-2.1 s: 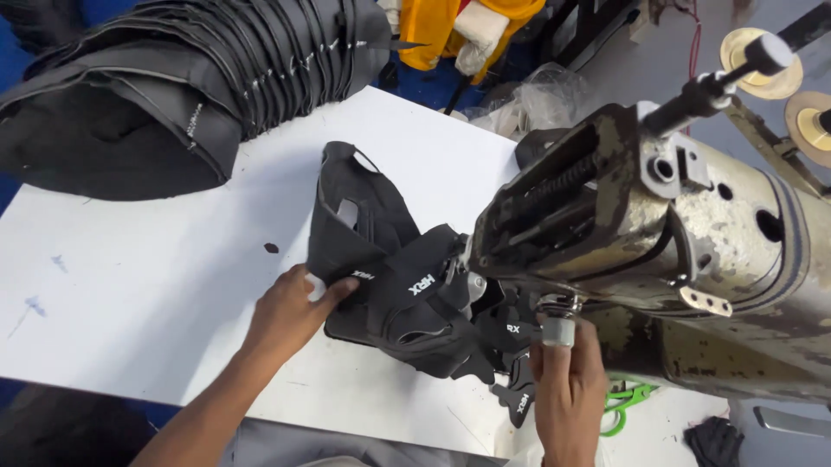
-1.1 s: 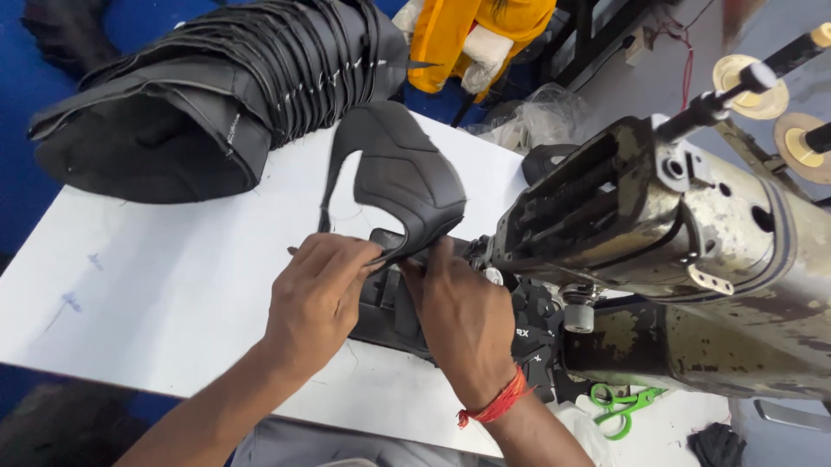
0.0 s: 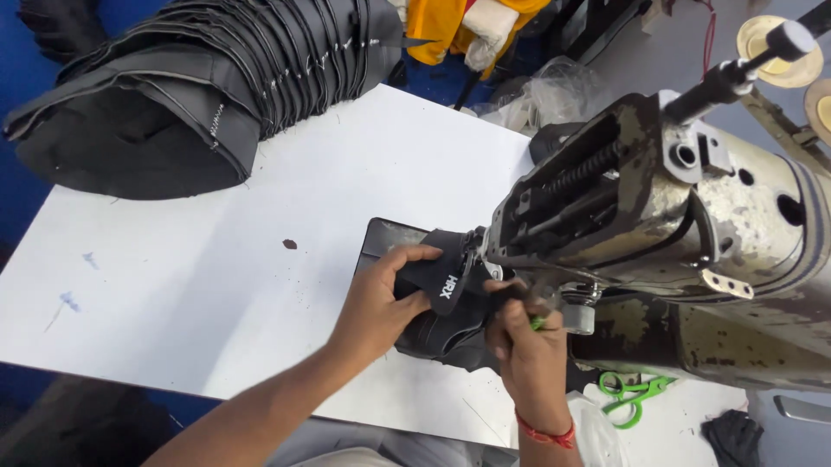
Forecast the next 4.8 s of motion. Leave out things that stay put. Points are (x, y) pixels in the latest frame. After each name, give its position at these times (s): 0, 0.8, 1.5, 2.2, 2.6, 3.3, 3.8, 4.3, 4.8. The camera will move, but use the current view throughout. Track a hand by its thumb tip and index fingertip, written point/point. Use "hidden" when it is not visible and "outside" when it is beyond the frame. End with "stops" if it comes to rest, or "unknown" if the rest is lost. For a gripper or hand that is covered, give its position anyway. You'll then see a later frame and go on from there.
green-handled thread snips: (536, 314) (522, 312) (523, 307) (522, 300) (522, 301) (534, 323) (537, 304) (524, 300) (516, 305)
left hand: (440, 299)/(440, 257) (446, 289)/(437, 265) (447, 290)/(437, 261) (443, 296)/(437, 260) (449, 290)/(437, 260) (455, 288)/(436, 258) (450, 290)/(436, 257) (444, 294)/(425, 247) (443, 276)/(441, 276)
right hand: (516, 303)/(496, 292) (487, 301)/(493, 293) (482, 299)/(484, 292) (482, 295)/(482, 295) (480, 298)/(482, 295) (516, 299)/(509, 285) (498, 296)/(494, 289) (477, 296)/(488, 268) (470, 292)/(484, 271)

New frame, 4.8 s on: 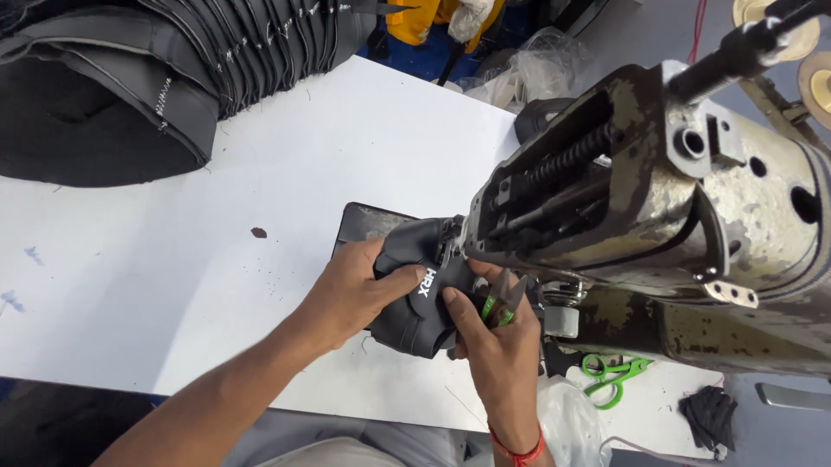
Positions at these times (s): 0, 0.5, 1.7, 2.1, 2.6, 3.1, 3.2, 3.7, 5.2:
black shoe upper with HRX patch: (418, 285) (422, 269) (425, 264) (424, 263) (431, 248) (422, 233) (422, 235) (419, 235) (403, 272)
green-handled thread snips: (501, 302) (504, 280) (492, 318) (478, 337) (477, 326) (475, 341) (471, 341) (493, 324) hidden
left hand: (422, 273)/(422, 272) (424, 252)/(427, 251) (432, 281)/(425, 216) (431, 280)/(424, 214) (440, 267)/(430, 200) (433, 255)/(421, 185) (431, 255)/(414, 184) (432, 257)/(409, 199) (416, 280)/(411, 216)
right hand: (452, 290)/(468, 266) (457, 275)/(462, 277) (465, 298)/(479, 261) (435, 323)/(468, 272) (431, 309)/(478, 260) (454, 312)/(463, 274) (454, 312)/(463, 274) (466, 300)/(467, 267) (467, 307)/(457, 276)

